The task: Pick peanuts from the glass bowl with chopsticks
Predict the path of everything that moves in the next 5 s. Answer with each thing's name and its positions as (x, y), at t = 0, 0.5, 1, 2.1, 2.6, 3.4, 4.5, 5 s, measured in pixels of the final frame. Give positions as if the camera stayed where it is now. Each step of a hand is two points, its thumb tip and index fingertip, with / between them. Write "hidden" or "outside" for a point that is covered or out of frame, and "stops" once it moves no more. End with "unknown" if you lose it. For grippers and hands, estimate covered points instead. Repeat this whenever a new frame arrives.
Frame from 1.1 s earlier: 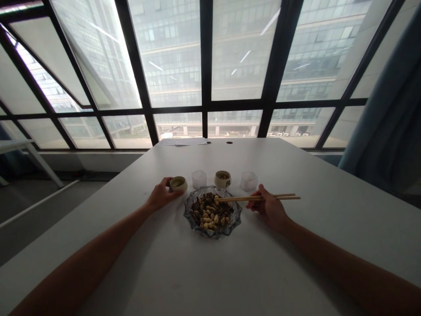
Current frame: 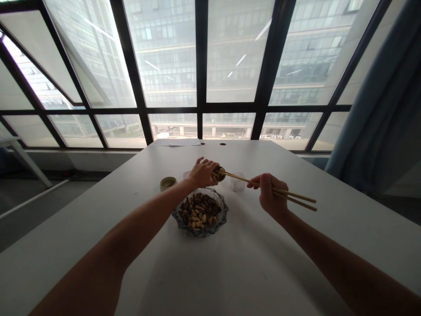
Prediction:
wooden chopsticks: (270, 189) (271, 183) (247, 201) (246, 200) (247, 197) (244, 197) (238, 221) (251, 196)
green ceramic cup: (168, 184) (168, 184) (168, 184) (166, 185) (164, 186) (155, 182) stops
left hand: (217, 184)/(219, 166) (222, 186)/(218, 169) (218, 182)/(212, 169) (177, 190)/(169, 178) (177, 194)/(170, 178) (182, 180)/(174, 167) (192, 182)/(190, 166) (192, 183)/(194, 165)
right hand: (263, 174)/(252, 184) (266, 168)/(253, 179) (229, 194)/(232, 206) (235, 189)/(234, 199) (245, 185)/(242, 195) (245, 184)/(240, 196) (232, 225)/(222, 218) (251, 182)/(241, 192)

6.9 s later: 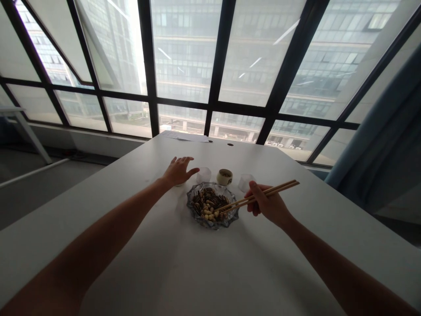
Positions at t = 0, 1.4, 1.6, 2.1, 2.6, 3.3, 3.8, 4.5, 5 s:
wooden chopsticks: (259, 196) (259, 230) (257, 234) (273, 180) (252, 180) (253, 190) (258, 184) (260, 180) (262, 202)
pale peanut: hidden (211, 201) (209, 202) (231, 168) hidden hidden hidden hidden hidden
left hand: (198, 169)/(194, 160) (184, 186)/(178, 170) (184, 187)/(178, 169) (184, 186)/(178, 170) (184, 185)/(178, 170) (184, 185)/(178, 170) (184, 185)/(178, 170) (183, 186)/(177, 169) (180, 184)/(176, 167)
right hand: (249, 181)/(247, 199) (254, 231)/(241, 223) (252, 244)/(238, 229) (269, 170)/(260, 176) (242, 173)/(243, 182) (237, 186)/(238, 197) (248, 171)/(245, 187) (256, 164)/(252, 180) (247, 194)/(243, 199)

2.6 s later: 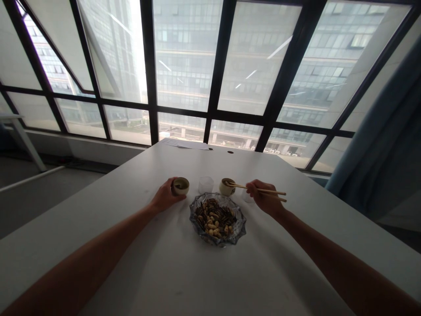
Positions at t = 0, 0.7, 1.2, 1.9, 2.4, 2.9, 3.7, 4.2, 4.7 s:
wooden chopsticks: (257, 190) (261, 203) (265, 196) (266, 191) (273, 217) (267, 191) (289, 190) (325, 178) (324, 177)
frosted clear cup: (248, 195) (248, 195) (248, 195) (248, 195) (248, 195) (248, 195) (248, 195) (255, 187) (254, 192)
left hand: (185, 196)/(179, 179) (185, 195)/(178, 179) (185, 195)/(178, 179) (184, 196)/(178, 178) (181, 194)/(177, 176) (187, 192)/(178, 181) (241, 186)/(236, 172) (253, 195)/(254, 175) (255, 197)/(252, 178)
right hand: (247, 183)/(248, 192) (245, 198)/(245, 210) (255, 183)/(251, 198) (262, 174)/(257, 190) (256, 208)/(251, 213) (263, 175)/(257, 191) (281, 173)/(275, 191) (317, 161)/(305, 179) (313, 163)/(301, 177)

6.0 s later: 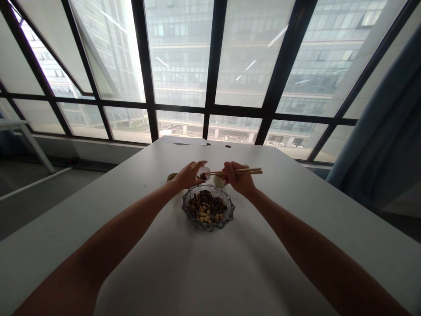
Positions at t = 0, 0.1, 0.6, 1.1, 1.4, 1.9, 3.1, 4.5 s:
wooden chopsticks: (234, 172) (225, 172) (251, 181) (244, 198) (244, 206) (243, 213) (266, 206) (293, 191)
left hand: (205, 181)/(208, 163) (205, 182)/(208, 163) (204, 179)/(202, 165) (183, 177)/(178, 169) (182, 186)/(173, 172) (182, 189)/(175, 173) (190, 176)/(182, 163) (248, 192)/(251, 170)
right hand: (224, 163)/(223, 174) (215, 165)/(218, 176) (242, 169)/(236, 181) (229, 190)/(231, 202) (229, 198)/(232, 209) (228, 204)/(234, 215) (269, 192)/(256, 204) (288, 179)/(278, 187)

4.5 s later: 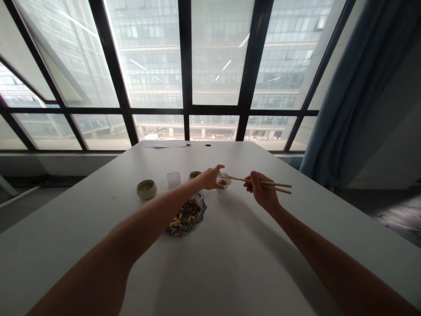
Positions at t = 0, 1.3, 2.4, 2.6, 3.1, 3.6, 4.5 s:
wooden chopsticks: (258, 183) (224, 196) (223, 200) (226, 200) (226, 202) (225, 202) (226, 196)
left hand: (223, 189)/(225, 167) (157, 190)/(147, 177) (159, 196)/(150, 183) stops
right hand: (252, 172)/(246, 181) (222, 182)/(219, 196) (230, 186)/(225, 199) (229, 187)/(224, 200) (230, 189)/(224, 201) (232, 187)/(224, 201) (216, 182)/(216, 201)

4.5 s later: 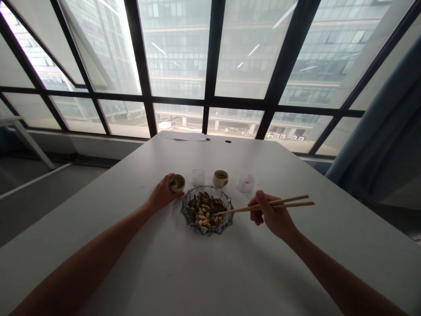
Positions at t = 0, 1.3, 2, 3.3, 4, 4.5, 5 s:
wooden chopsticks: (265, 206) (256, 210) (231, 178) (242, 200) (254, 202) (254, 205) (256, 216)
left hand: (182, 192)/(175, 175) (198, 179)/(205, 163) (200, 182)/(203, 165) (181, 187)/(173, 174) (180, 190)/(172, 175) (179, 190)/(171, 175) (179, 187)/(169, 177)
right hand: (256, 191)/(250, 207) (262, 197)/(250, 209) (224, 168)/(220, 177) (225, 190)/(231, 206) (251, 188)/(244, 200) (257, 192)/(250, 202) (253, 203)/(245, 210)

